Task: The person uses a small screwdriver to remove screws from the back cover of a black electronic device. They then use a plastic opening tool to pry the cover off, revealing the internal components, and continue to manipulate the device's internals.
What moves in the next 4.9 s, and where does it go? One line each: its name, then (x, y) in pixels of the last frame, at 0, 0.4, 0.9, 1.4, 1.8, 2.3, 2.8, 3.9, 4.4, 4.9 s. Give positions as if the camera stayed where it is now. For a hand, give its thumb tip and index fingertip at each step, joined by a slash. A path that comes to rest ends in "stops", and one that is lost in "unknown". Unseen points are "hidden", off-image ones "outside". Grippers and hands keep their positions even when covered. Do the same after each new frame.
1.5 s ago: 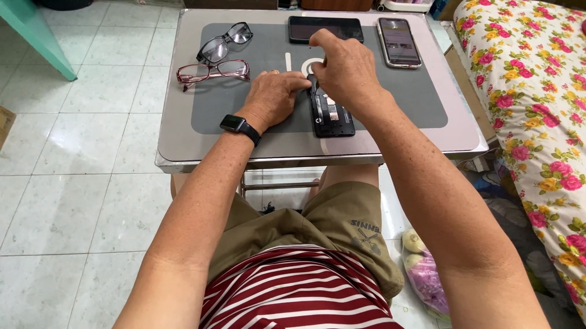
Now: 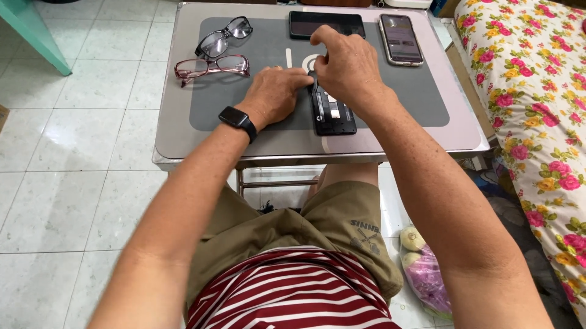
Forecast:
small gold screwdriver: hidden hidden (322, 61) (321, 59) (331, 55) (332, 55) (331, 58) (328, 63) (321, 62) (322, 60)
left hand: (290, 84)/(312, 88) (285, 85)/(311, 82) (290, 83)/(308, 76) stops
right hand: (326, 58)/(316, 43) (327, 60)/(307, 41) (318, 53)/(305, 47) (328, 58)/(302, 47) (336, 54)/(313, 43) (340, 50)/(318, 41) (337, 54)/(316, 46) (325, 61)/(310, 57) (325, 63)/(307, 57) (332, 58)/(310, 52)

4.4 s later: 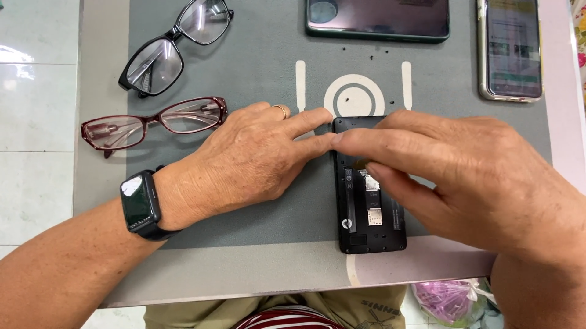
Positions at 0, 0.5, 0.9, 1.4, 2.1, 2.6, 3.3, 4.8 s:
small gold screwdriver: (368, 162) (372, 160) (414, 88) (417, 56) (415, 45) (426, 41) (434, 46) (458, 31)
left hand: (310, 146)/(332, 140) (308, 147)/(332, 141) (307, 133)/(325, 115) (313, 86)/(332, 72) (335, 73)/(340, 45) (344, 62)/(347, 61) (329, 60)/(337, 62) (296, 66)/(336, 57)
right hand: (376, 159)/(339, 147) (391, 153)/(348, 142) (419, 74)/(410, 27) (420, 43)/(409, 9) (422, 30)/outside (429, 27)/outside (413, 44)/outside (449, 30)/outside

